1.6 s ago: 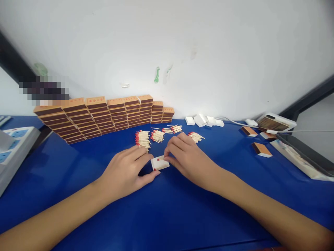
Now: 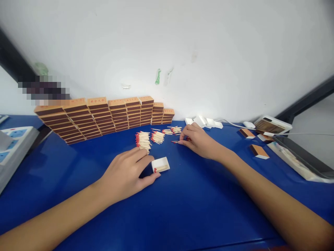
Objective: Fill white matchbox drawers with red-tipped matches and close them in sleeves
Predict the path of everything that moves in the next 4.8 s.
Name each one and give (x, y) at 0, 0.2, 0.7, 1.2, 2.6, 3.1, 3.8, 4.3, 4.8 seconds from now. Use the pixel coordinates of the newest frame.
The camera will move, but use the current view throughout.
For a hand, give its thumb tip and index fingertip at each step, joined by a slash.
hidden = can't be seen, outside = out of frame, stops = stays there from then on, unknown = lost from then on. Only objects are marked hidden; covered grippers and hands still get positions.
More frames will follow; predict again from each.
red-tipped matches: (177, 142) (177, 143) (176, 141) (177, 141) (161, 163) hidden hidden hidden hidden
right hand: (179, 141)/(182, 142) (178, 141)/(181, 143) (178, 140)/(180, 141) (180, 140)/(181, 142) (166, 159)/(166, 162) (182, 135)/(181, 136) (180, 134)/(182, 136) (181, 136)/(183, 137) (181, 136)/(182, 139)

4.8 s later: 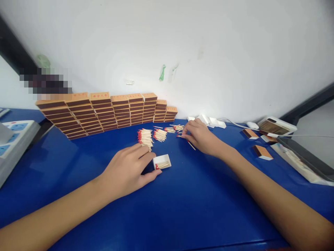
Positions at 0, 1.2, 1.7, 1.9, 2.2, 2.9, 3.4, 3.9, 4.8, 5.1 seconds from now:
red-tipped matches: (182, 137) (180, 139) (177, 142) (169, 150) (161, 162) hidden hidden hidden hidden hidden
right hand: (183, 135)/(184, 138) (183, 135)/(184, 139) (178, 139)/(179, 142) (172, 148)/(172, 151) (163, 157)/(164, 160) (170, 153)/(170, 156) (194, 144)/(202, 147) (196, 142)/(203, 146) (195, 141)/(202, 146) (194, 141)/(200, 146)

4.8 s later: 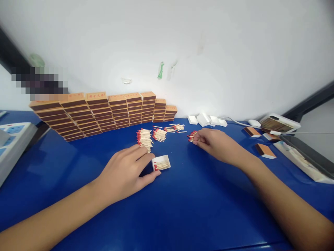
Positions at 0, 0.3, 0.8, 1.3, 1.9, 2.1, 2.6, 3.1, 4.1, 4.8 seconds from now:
red-tipped matches: (193, 142) (193, 141) (193, 141) (193, 141) (167, 161) (163, 166) hidden hidden hidden hidden
red-tipped matches: hidden hidden hidden hidden hidden hidden hidden (195, 139) (176, 153) hidden
right hand: (195, 140)/(203, 145) (195, 140)/(201, 145) (194, 140)/(193, 141) (193, 141)/(199, 146) (171, 159)/(171, 161) (166, 164)/(166, 166) (197, 138)/(201, 143) (196, 140)/(203, 145) (179, 152)/(181, 156) (175, 150)/(173, 153)

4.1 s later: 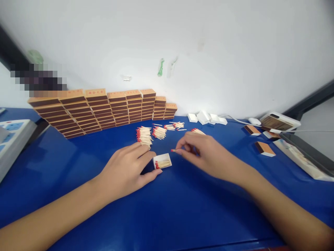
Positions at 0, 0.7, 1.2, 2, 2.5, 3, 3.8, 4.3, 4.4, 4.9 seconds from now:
red-tipped matches: hidden (182, 130) (181, 129) (181, 132) (182, 134) (171, 146) hidden hidden hidden hidden
right hand: (179, 150)/(180, 153) (175, 148)/(173, 151) (183, 130)/(180, 128) (183, 131)/(183, 133) (182, 132)/(183, 135) (175, 144)/(175, 148) (191, 133)/(184, 135) (194, 135)/(193, 137) (195, 135)/(194, 137) (197, 137)/(198, 141)

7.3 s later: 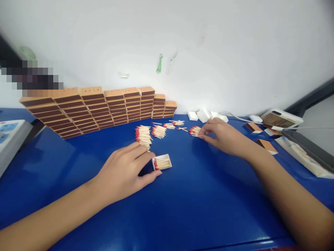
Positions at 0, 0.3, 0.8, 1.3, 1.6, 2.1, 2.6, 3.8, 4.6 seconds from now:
red-tipped matches: (197, 136) (197, 137) (197, 136) (188, 138) (164, 162) hidden hidden hidden hidden
red-tipped matches: (182, 129) (182, 129) (182, 129) (182, 129) (182, 129) (182, 129) (180, 131) (163, 159) hidden
right hand: (200, 135)/(201, 138) (203, 136)/(204, 139) (199, 134)/(201, 139) (192, 138)/(193, 141) (170, 158)/(169, 161) (182, 140)/(182, 143) (185, 130)/(184, 132) (168, 155)/(167, 158) (179, 145)/(178, 148)

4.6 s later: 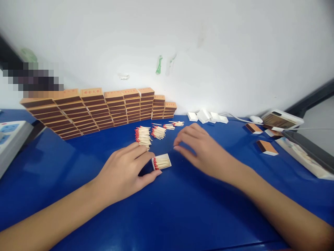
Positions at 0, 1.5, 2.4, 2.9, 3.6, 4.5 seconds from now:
red-tipped matches: hidden (177, 150) (177, 151) (177, 151) (164, 164) hidden
right hand: (178, 146)/(177, 149) (183, 149)/(184, 153) (182, 150)/(186, 154) (182, 150)/(186, 154) (169, 159)/(170, 162) (195, 136)/(202, 140)

